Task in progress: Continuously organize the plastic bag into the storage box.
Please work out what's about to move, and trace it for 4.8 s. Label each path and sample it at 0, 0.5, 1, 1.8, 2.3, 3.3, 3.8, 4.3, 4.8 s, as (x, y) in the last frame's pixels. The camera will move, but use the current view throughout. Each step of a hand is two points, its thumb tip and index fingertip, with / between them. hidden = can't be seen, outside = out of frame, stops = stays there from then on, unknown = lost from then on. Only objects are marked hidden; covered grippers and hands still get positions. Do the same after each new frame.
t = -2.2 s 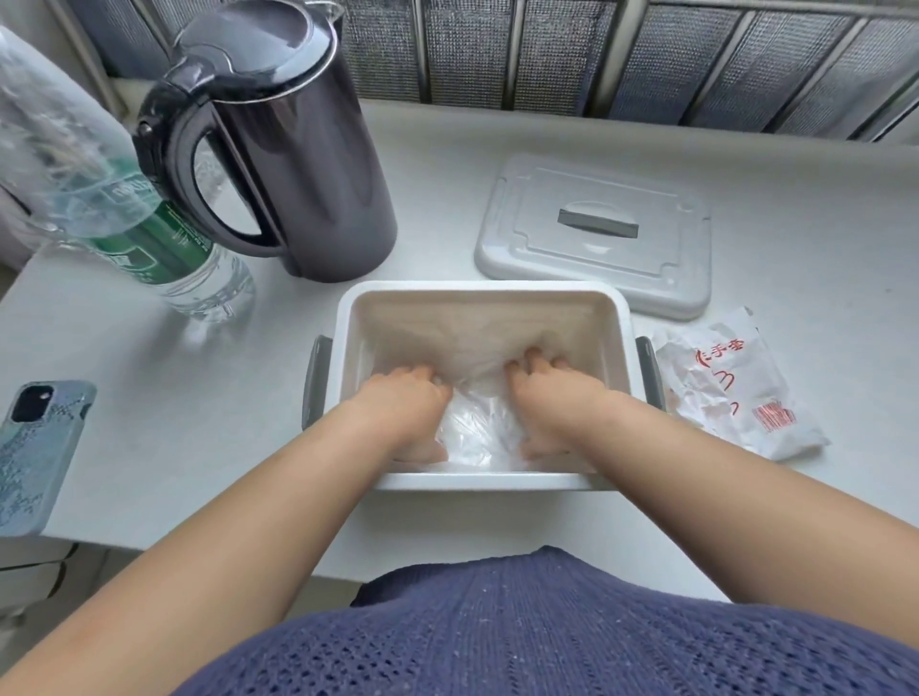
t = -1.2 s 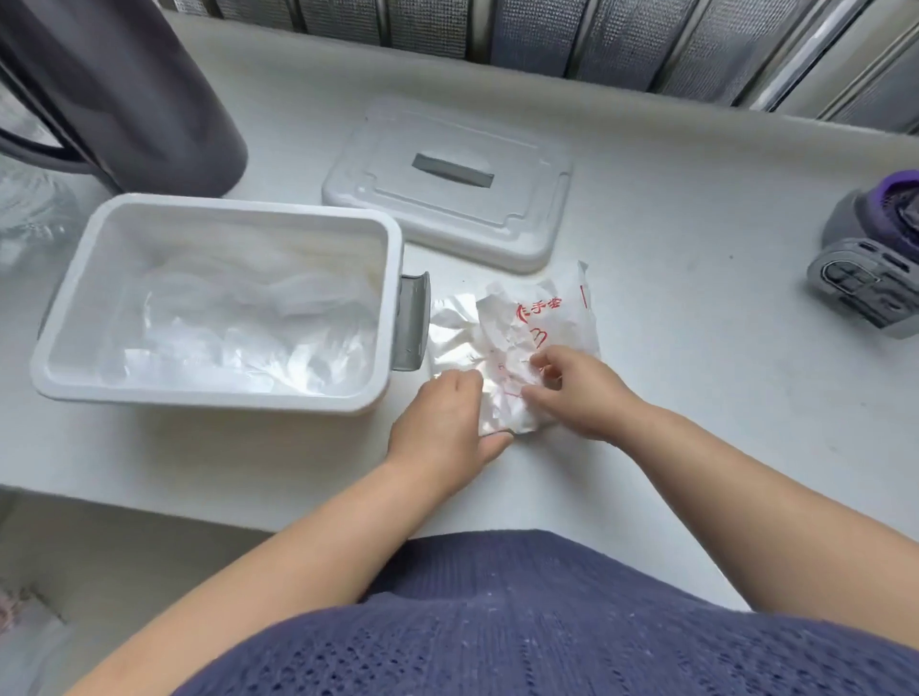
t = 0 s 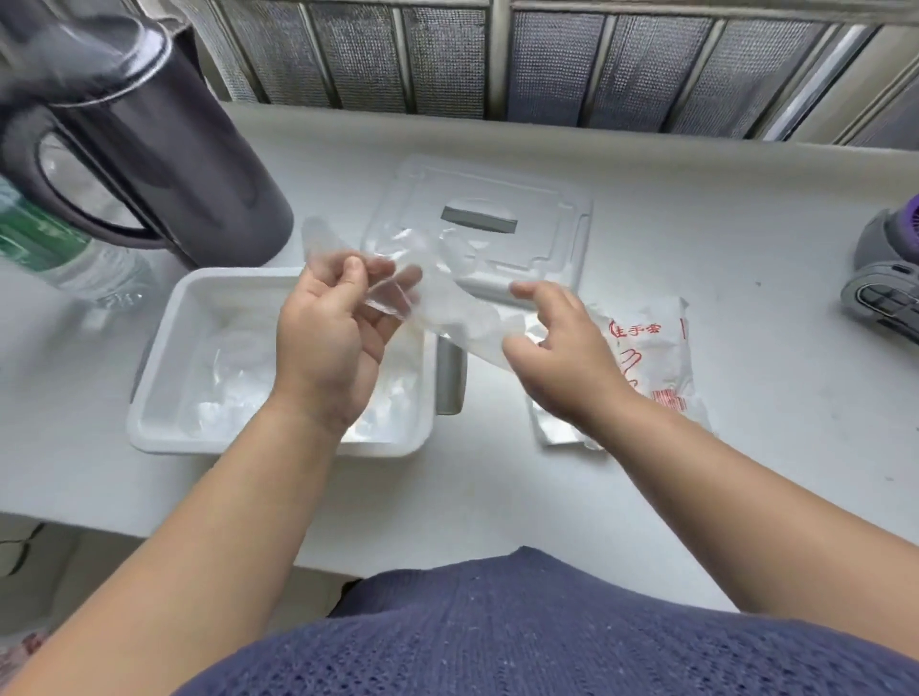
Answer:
white plastic packet with red print: (639, 366) (639, 366) (639, 366) (639, 366) (639, 366) (639, 366) (607, 383) stops
thin clear plastic bag: (424, 294) (254, 297) (279, 322) (313, 384) (335, 400) hidden hidden hidden hidden
left hand: (363, 261)/(378, 261) (207, 322)/(197, 300) (264, 342)/(224, 240) (263, 374)/(265, 371) (295, 418)/(317, 382) (470, 347)/(480, 330) (562, 434)/(544, 426) (537, 404)/(539, 403) (515, 384)/(518, 390)
right hand: (504, 337)/(502, 288) (269, 324)/(370, 262) (315, 333)/(333, 264) (389, 352)/(356, 335) (373, 401)/(375, 399) (530, 328)/(528, 311) (563, 426)/(567, 382) (564, 417)/(569, 394) (546, 411)/(565, 389)

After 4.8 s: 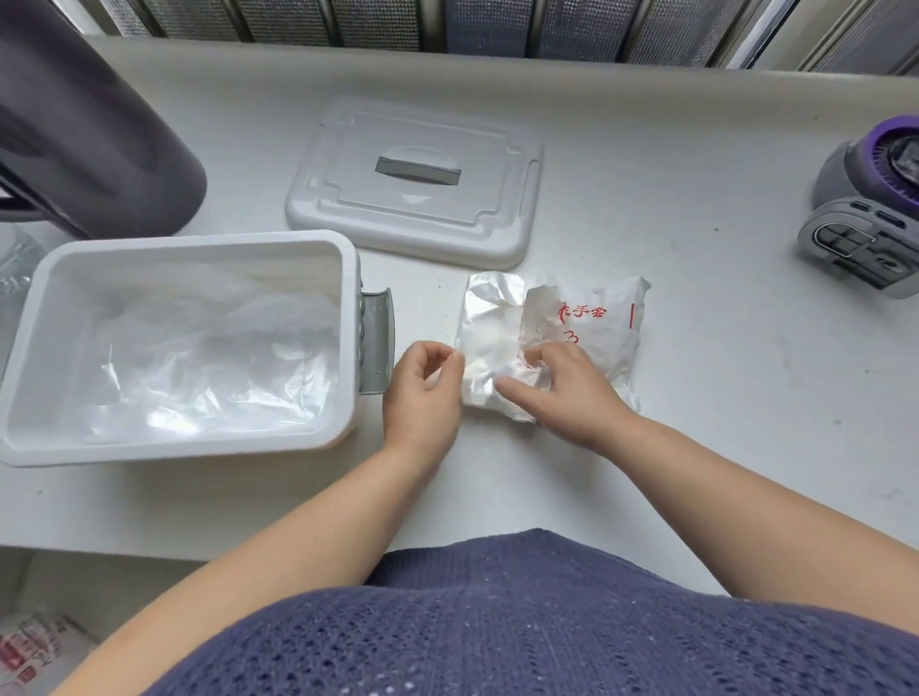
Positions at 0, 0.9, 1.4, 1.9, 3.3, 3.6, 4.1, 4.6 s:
thin clear plastic bag: hidden hidden hidden hidden (491, 393) (482, 384) (500, 391) (459, 393)
left hand: (460, 353)/(463, 360) (502, 354)/(507, 352) (498, 351)/(509, 348) (487, 349)/(488, 350) (480, 358)/(476, 364) (457, 351)/(460, 363) (504, 385)/(503, 390) (433, 377)/(451, 380)
right hand: (495, 380)/(517, 354) (519, 339)/(520, 349) (525, 351)/(521, 302) (522, 364)/(528, 338) (475, 417)/(485, 329) (519, 378)/(513, 330) (504, 364)/(488, 347) (507, 380)/(503, 368)

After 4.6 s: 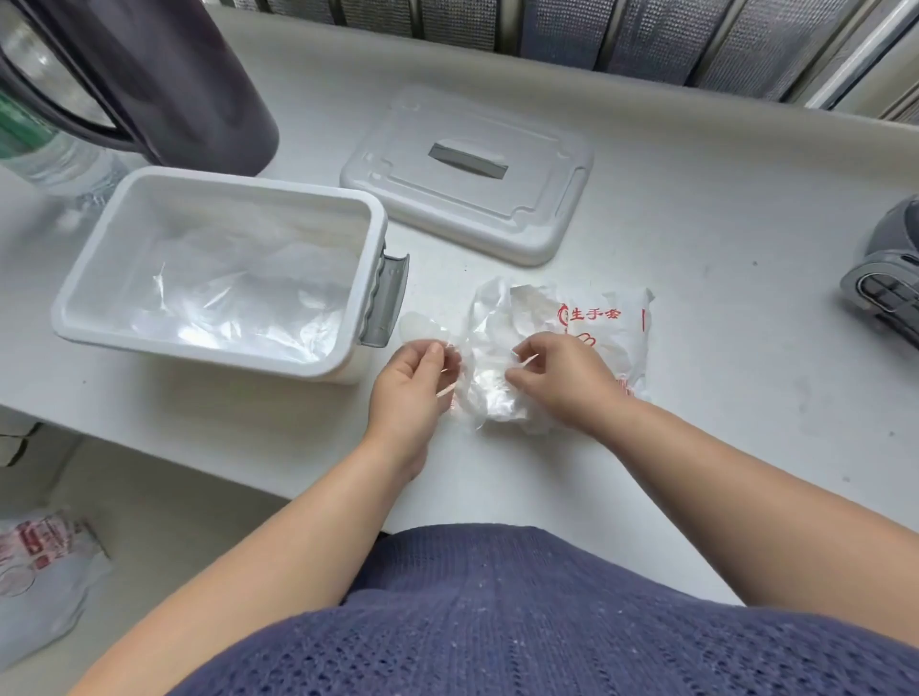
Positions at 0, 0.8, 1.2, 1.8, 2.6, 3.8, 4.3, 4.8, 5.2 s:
white plastic packet with red print: (572, 347) (598, 337) (598, 337) (598, 337) (598, 337) (574, 350) (586, 342) stops
thin clear plastic bag: (459, 366) (359, 218) (259, 229) (251, 294) (287, 323) hidden hidden hidden hidden
thin clear plastic bag: hidden hidden hidden hidden hidden hidden (482, 303) (350, 226) (194, 162)
left hand: (439, 347)/(453, 351) (291, 200)/(300, 211) (85, 217)/(26, 178) (225, 271)/(226, 267) (230, 343)/(272, 284) (496, 372)/(491, 365) (471, 291)/(491, 291) (270, 189)/(277, 187) (129, 184)/(143, 157)
right hand: (509, 366)/(509, 355) (385, 316)/(413, 251) (333, 289)/(306, 281) (282, 322)/(292, 326) (320, 341)/(335, 310) (529, 363)/(542, 333) (500, 389)/(507, 344) (378, 225)/(413, 201) (196, 202)/(309, 131)

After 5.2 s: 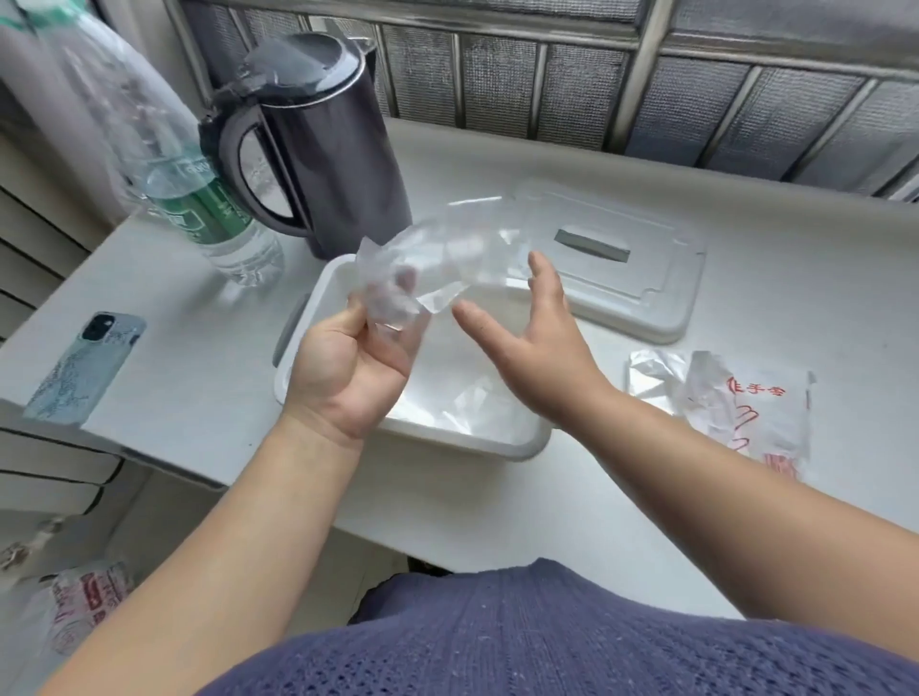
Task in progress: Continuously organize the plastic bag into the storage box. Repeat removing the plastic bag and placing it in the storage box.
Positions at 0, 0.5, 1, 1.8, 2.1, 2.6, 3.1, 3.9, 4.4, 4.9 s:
thin clear plastic bag: (438, 265) (410, 279) (411, 344) (423, 386) (435, 386) hidden hidden hidden hidden hidden
thin clear plastic bag: hidden hidden hidden hidden hidden hidden hidden (668, 429) (684, 402) (596, 322)
left hand: (379, 282)/(402, 263) (355, 259)/(258, 190) (303, 246)/(289, 196) (402, 403)/(420, 364) (414, 383)/(408, 348) (672, 391)/(673, 372) (666, 461)/(659, 463) (651, 430)/(652, 438) (653, 387)/(671, 402) (509, 280)/(548, 288)
right hand: (455, 303)/(527, 238) (420, 314)/(425, 274) (478, 348)/(476, 331) (442, 388)/(454, 367) (475, 386)/(474, 371) (680, 368)/(673, 351) (688, 463)/(693, 417) (715, 406)/(694, 406) (660, 460)/(652, 405) (630, 421)/(643, 334)

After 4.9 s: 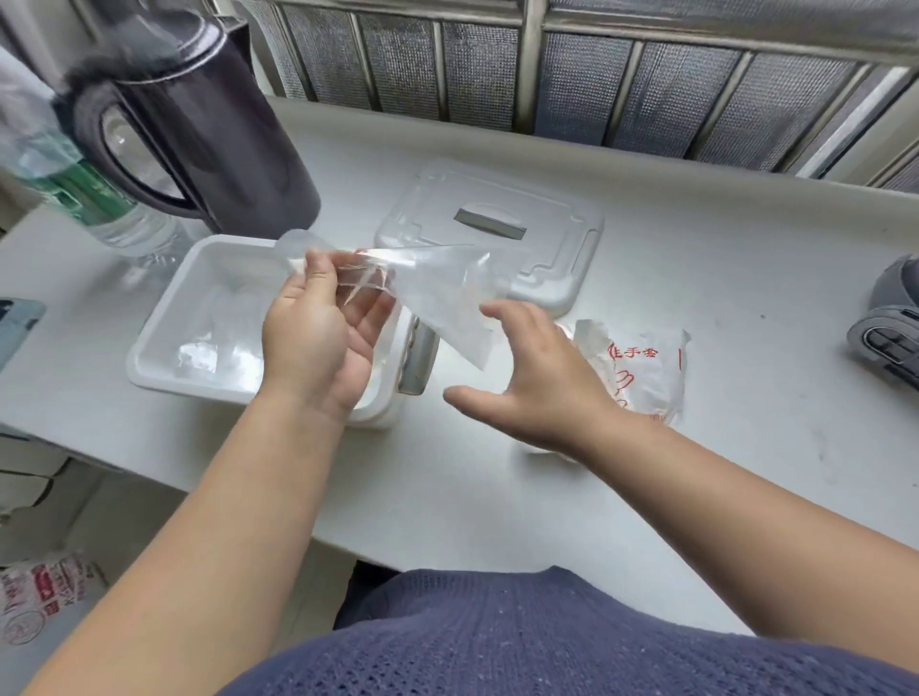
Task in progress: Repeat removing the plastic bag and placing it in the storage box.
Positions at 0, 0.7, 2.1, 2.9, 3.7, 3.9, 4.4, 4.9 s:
thin clear plastic bag: (416, 287) (227, 263) (270, 318) (242, 271) (298, 340) (314, 353) (328, 367) hidden
left hand: (323, 246)/(357, 253) (155, 256)/(136, 198) (231, 250)/(196, 188) (246, 275)/(250, 277) (215, 247)/(233, 224) (288, 336)/(297, 356) (300, 391)/(301, 349) (350, 261)/(367, 237)
right hand: (454, 384)/(479, 301) (308, 298)/(276, 287) (301, 302)/(307, 311) (282, 259)/(357, 210) (328, 297)/(345, 273) (361, 309)/(357, 285) (362, 365)/(370, 344) (458, 283)/(446, 261)

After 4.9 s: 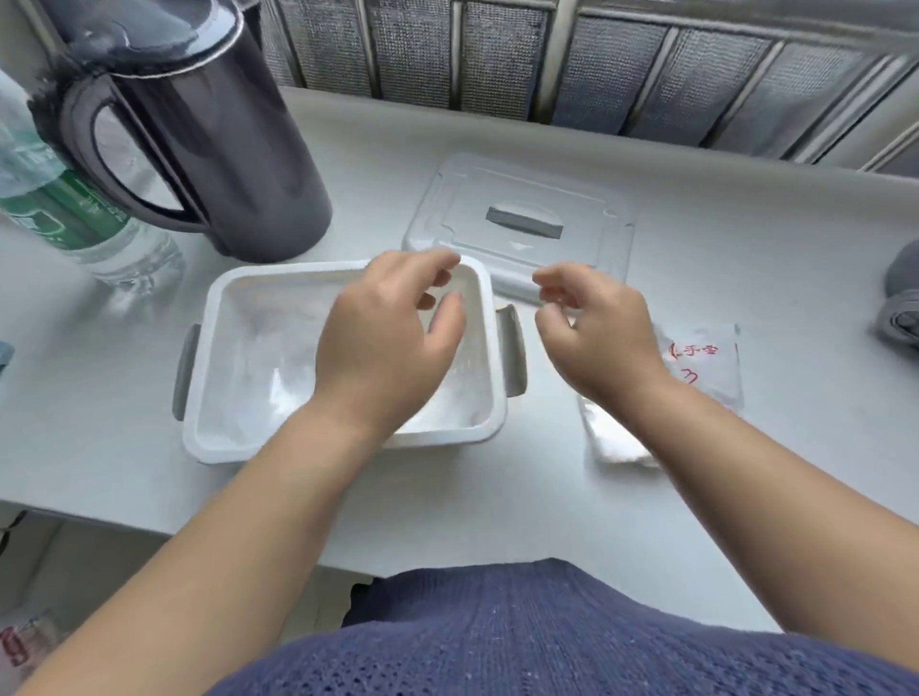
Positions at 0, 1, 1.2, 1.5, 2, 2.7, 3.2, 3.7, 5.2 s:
white plastic packet with red print: (678, 385) (679, 387) (687, 388) (689, 389) (695, 385) (663, 372) stops
thin clear plastic bag: hidden (617, 409) (620, 402) (628, 394) (654, 374) (388, 325) (262, 325) (298, 330) (349, 389)
left hand: (457, 290)/(463, 259) (587, 406)/(589, 435) (603, 412)/(585, 425) (590, 403)/(606, 414) (585, 340)/(587, 355) (248, 262)/(285, 277) (204, 274)/(234, 291) (307, 360)/(304, 209) (348, 428)/(336, 385)
right hand: (555, 301)/(531, 276) (650, 411)/(634, 376) (635, 388)/(632, 367) (618, 414)/(634, 359) (616, 410)/(599, 408) (443, 360)/(441, 339) (312, 306)/(307, 312) (274, 261)/(319, 292) (366, 371)/(376, 352)

